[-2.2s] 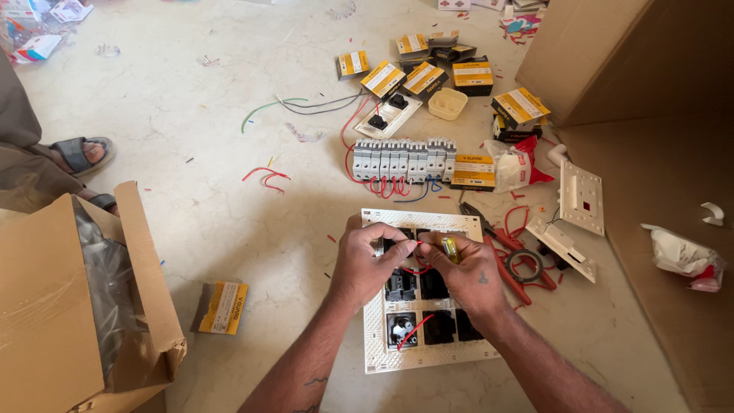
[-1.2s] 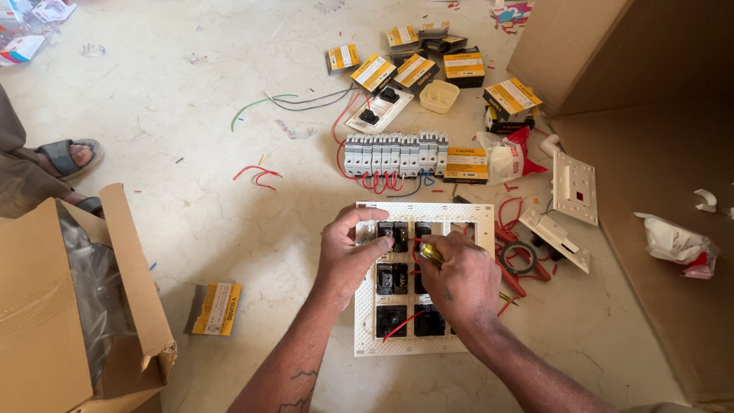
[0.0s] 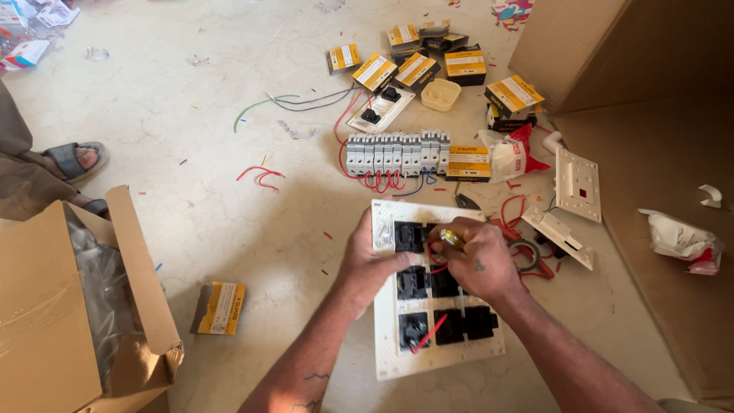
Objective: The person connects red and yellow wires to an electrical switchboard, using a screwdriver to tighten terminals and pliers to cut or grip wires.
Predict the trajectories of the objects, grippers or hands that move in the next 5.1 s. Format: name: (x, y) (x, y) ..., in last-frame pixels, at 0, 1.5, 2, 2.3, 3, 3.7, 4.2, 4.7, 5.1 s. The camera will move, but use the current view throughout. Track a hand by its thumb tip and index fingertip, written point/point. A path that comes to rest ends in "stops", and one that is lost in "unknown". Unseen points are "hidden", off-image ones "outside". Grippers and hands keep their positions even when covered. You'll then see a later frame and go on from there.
white switchboard with black switches: (436, 287) (428, 272) (423, 259) (412, 250) (412, 249) (418, 254) (412, 255) (404, 258) (403, 259)
yellow screwdriver: (452, 239) (434, 247) (457, 243) (451, 244) (443, 241) (429, 267) (453, 225) (454, 236) (446, 236)
looped red jumper wire: (436, 257) (421, 251) (420, 247) (415, 245) (413, 251) (411, 254) (410, 250) (406, 248) (404, 248)
left hand: (410, 259)/(395, 199) (397, 257)/(391, 192) (415, 240)/(378, 190) (416, 234)/(360, 197) (411, 228)/(357, 207) (409, 240)/(363, 203) (405, 232)/(357, 205) (395, 233)/(345, 196) (397, 230)/(344, 197)
right hand: (436, 246)/(431, 235) (432, 253)/(427, 231) (429, 237)/(442, 234) (432, 242)/(436, 228) (422, 239)/(438, 235) (439, 270)/(422, 245) (447, 250)/(437, 233) (431, 242)/(479, 213) (433, 243)/(474, 229)

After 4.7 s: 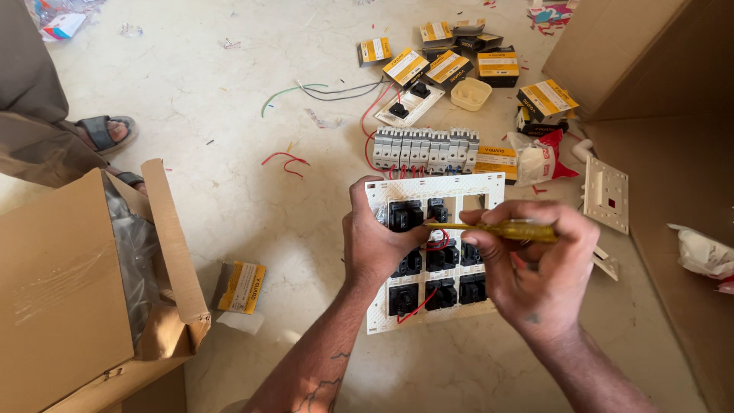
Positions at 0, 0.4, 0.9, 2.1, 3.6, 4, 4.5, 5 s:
white switchboard with black switches: (436, 250) (434, 251) (433, 253) (454, 290) (448, 283) (449, 290) (456, 294) (452, 296)
yellow screwdriver: (499, 229) (489, 229) (451, 232) (468, 254) (464, 240) (464, 249) (484, 262) (459, 259)
looped red jumper wire: (438, 241) (436, 240) (435, 242) (459, 268) (452, 262) (458, 267) (465, 273) (461, 274)
left hand: (428, 225)/(381, 184) (431, 222)/(380, 185) (430, 223)/(380, 186) (455, 251)/(402, 214) (450, 242)/(395, 214) (453, 247)/(397, 216) (457, 255)/(406, 221) (453, 253)/(405, 220)
right hand: (474, 234)/(529, 208) (473, 236)/(520, 224) (511, 273)/(518, 269) (496, 292)/(503, 258) (487, 261)/(519, 251) (480, 251)/(517, 249) (491, 281)/(504, 250) (499, 279)/(494, 263)

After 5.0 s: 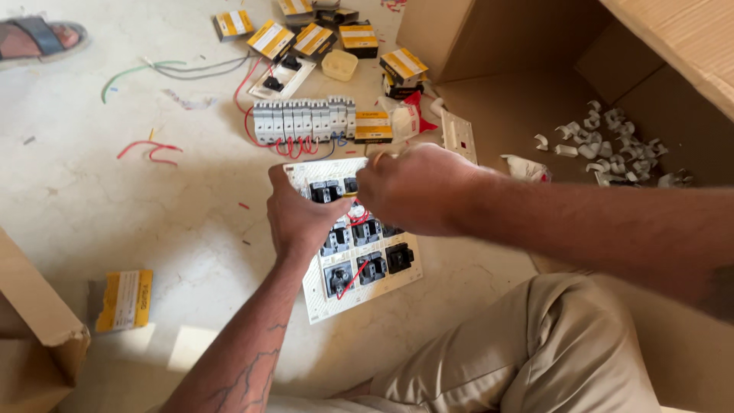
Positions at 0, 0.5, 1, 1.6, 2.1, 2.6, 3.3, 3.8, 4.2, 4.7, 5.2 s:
white switchboard with black switches: (356, 235) (362, 227) (361, 233) (359, 239) (361, 243) (366, 252) (367, 267) (372, 268) (365, 262) stops
yellow screwdriver: (353, 194) (375, 186) (370, 192) (363, 202) (363, 204) (361, 194) (387, 217) (391, 229) (380, 252) (389, 242) (383, 247)
looped red jumper wire: (359, 215) (366, 205) (365, 209) (358, 217) (360, 220) (357, 225) (357, 238) stops
left hand: (349, 197)/(299, 176) (357, 193)/(308, 166) (353, 198)/(303, 172) (343, 206)/(296, 179) (346, 209)/(299, 182) (344, 216)/(299, 194) (344, 230)/(293, 212) (343, 235)/(305, 212) (363, 151)/(335, 113) (375, 116)/(351, 92) (376, 117)/(356, 89)
right hand: (388, 203)/(382, 191) (415, 198)/(409, 182) (411, 201)/(404, 191) (399, 216)/(388, 193) (398, 216)/(396, 198) (371, 202)/(399, 196) (393, 226)/(395, 215) (397, 237)/(401, 226) (402, 251)/(398, 243) (397, 235)/(396, 238) (385, 247)/(389, 252)

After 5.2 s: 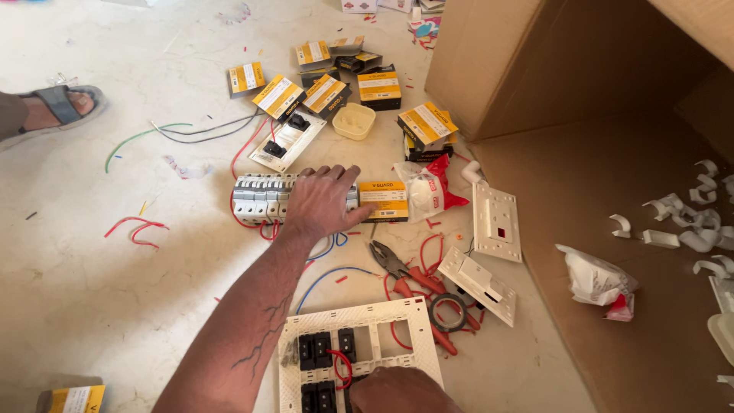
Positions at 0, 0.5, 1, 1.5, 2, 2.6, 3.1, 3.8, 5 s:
white switchboard with black switches: (359, 369) (359, 369) (359, 369) (359, 369) (359, 369) (373, 394) (373, 375) outside outside
yellow screwdriver: outside outside outside outside outside outside (410, 364) outside outside
row of circuit breakers: (295, 200) (252, 198) (253, 206) stops
left hand: (375, 209)/(351, 172) (315, 223)/(312, 186) (303, 287)/(279, 244) (301, 320)/(276, 285) outside/(317, 403) outside/(300, 393) (307, 393)/(251, 367) outside outside
right hand: (366, 409)/(376, 411) (366, 412)/(369, 408) outside outside outside/(347, 410) outside/(354, 412) (430, 382)/(442, 380) outside outside

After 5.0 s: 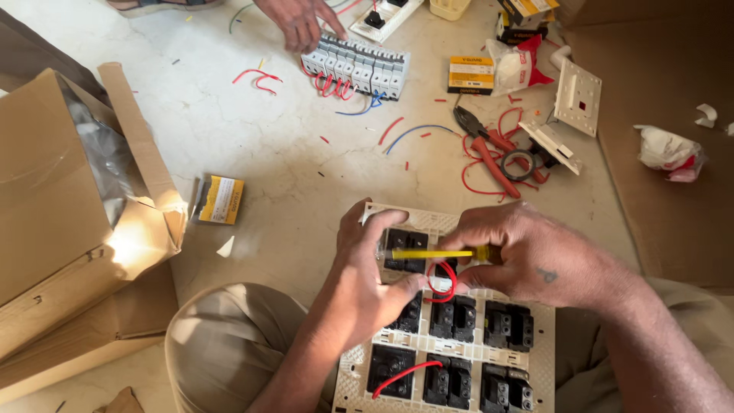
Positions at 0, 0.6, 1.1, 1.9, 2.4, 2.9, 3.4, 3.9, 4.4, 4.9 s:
white switchboard with black switches: (447, 321) (446, 314) (450, 305) (450, 305) (450, 305) (450, 305) (450, 305) (450, 305) (450, 293) (445, 296)
yellow screwdriver: (450, 254) (428, 202) (443, 197) (439, 207) (440, 192) (446, 182) (454, 181) (432, 181) (433, 169) (408, 212)
looped red jumper wire: (442, 281) (434, 250) (433, 249) (419, 253) (435, 258) (433, 248) (435, 244) (428, 243) (424, 230) (404, 248)
left hand: (417, 281)/(397, 215) (455, 283)/(422, 220) (387, 217)/(389, 205) (407, 232)/(408, 230) (413, 238)/(408, 229) (404, 238)/(402, 230) (407, 242)/(411, 229) (388, 224)/(365, 201) (369, 211)/(391, 224) (354, 223)/(372, 233)
right hand: (453, 291)/(433, 255) (447, 244)/(432, 233) (440, 254)/(426, 246) (429, 266)/(425, 261) (426, 253)/(421, 251) (426, 239)/(424, 242) (433, 238)/(425, 237) (426, 234)/(426, 235) (422, 219)/(421, 221) (410, 259)/(410, 236)

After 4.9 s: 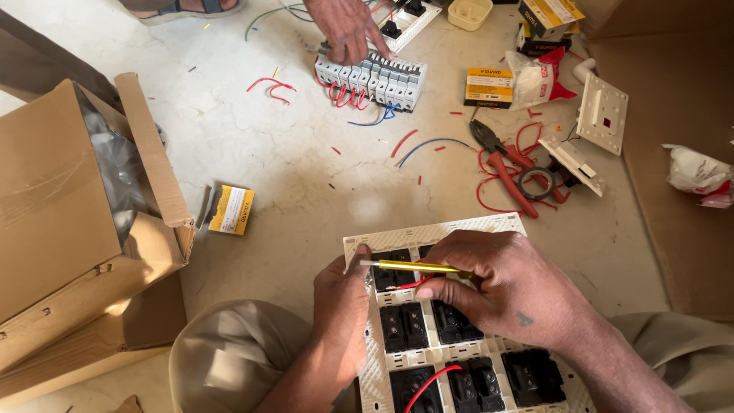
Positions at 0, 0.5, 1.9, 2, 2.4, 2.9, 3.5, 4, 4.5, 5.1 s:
yellow screwdriver: (422, 267) (415, 267) (430, 222) (444, 216) (491, 147) (471, 209) (468, 244) stops
looped red jumper wire: (415, 282) (406, 273) (432, 247) (435, 249) (446, 254) (462, 243) (453, 234) (450, 241) (442, 268) (438, 271)
red wire piece: (483, 197) (483, 197) (483, 197) (483, 197) (483, 197) (483, 197) (483, 197) (466, 198) (487, 212) (470, 279)
left hand: (363, 246)/(383, 256) (370, 265)/(371, 246) (444, 275)/(439, 264) (443, 270)/(440, 259) (447, 260)/(440, 269) (460, 248)/(451, 258) (456, 236)/(453, 244) (453, 231)/(449, 240) (451, 223)/(449, 229) (442, 224)/(444, 231)
right hand: (422, 294)/(422, 269) (412, 291)/(430, 277) (431, 258)/(426, 244) (433, 253)/(428, 250) (476, 196)/(485, 197) (484, 232)/(505, 231) (485, 205)/(501, 203) (469, 212)/(474, 186) (481, 178)/(487, 168) (448, 231)/(457, 222)

